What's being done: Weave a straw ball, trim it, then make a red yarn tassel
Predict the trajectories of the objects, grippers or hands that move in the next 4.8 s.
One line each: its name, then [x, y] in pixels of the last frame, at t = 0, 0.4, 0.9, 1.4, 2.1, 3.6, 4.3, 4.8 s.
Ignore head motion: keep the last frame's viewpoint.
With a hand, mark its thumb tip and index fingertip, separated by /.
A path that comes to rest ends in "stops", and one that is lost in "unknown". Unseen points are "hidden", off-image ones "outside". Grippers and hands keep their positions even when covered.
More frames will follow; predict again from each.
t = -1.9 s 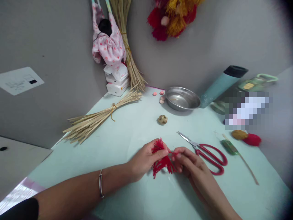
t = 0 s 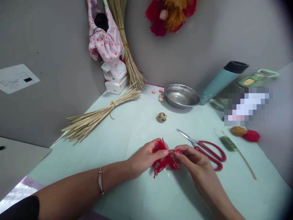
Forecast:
left hand: [172, 151]/[168, 152] [176, 162]/[171, 155] [172, 161]/[173, 156] [174, 159]/[172, 158] [175, 160]/[169, 155] [168, 161]/[167, 160] [173, 154]/[168, 155] [169, 154]/[166, 154]
right hand: [175, 152]/[174, 155] [173, 151]/[172, 155] [181, 147]/[177, 146] [178, 149]/[175, 146] [173, 153]/[173, 156] [168, 159]/[172, 163] [175, 149]/[172, 152] [177, 158]/[167, 156]

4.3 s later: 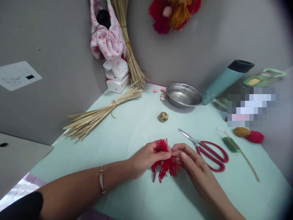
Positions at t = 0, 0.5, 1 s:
right hand: [177, 149]/[174, 152] [178, 158]/[168, 156] [182, 149]/[177, 142]

